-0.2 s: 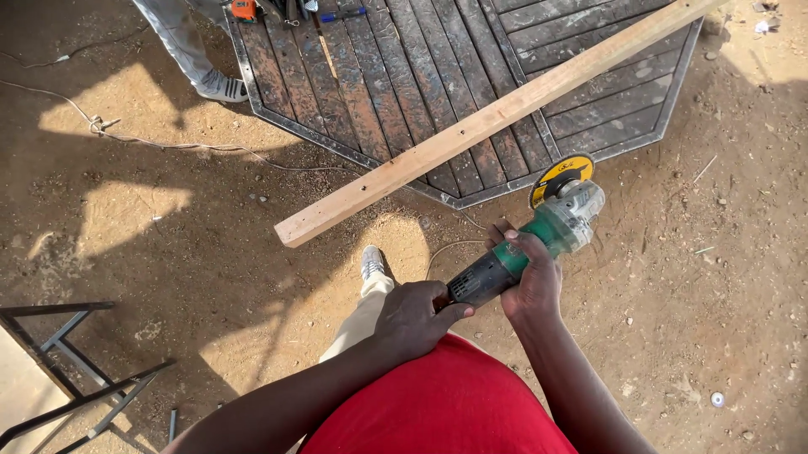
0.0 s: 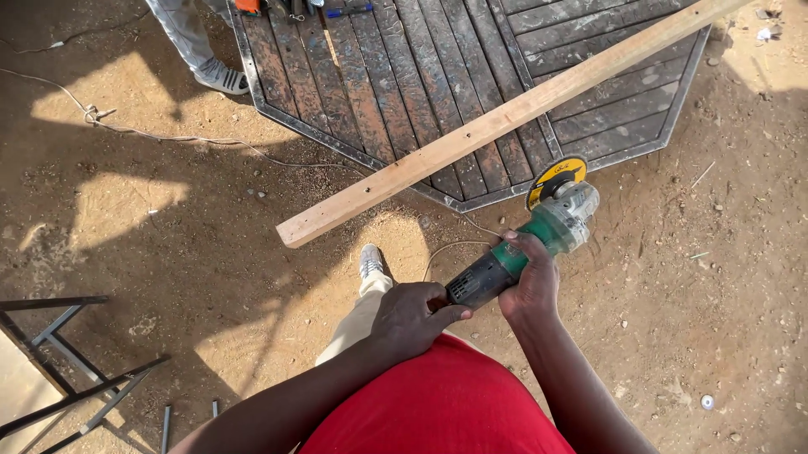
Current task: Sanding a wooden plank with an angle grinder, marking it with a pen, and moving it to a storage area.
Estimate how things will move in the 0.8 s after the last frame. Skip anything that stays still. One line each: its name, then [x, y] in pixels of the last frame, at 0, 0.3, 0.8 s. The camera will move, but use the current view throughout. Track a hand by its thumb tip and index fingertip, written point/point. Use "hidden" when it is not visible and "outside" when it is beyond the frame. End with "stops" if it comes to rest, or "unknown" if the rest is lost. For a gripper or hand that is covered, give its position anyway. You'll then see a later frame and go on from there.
green angle grinder with yellow disc: [526, 241] [513, 224] [508, 216]
left hand: [466, 306]/[448, 310] [452, 294]/[435, 292] [444, 289]/[420, 279]
right hand: [505, 235]/[517, 231] [506, 207]/[503, 212] [498, 209]/[504, 200]

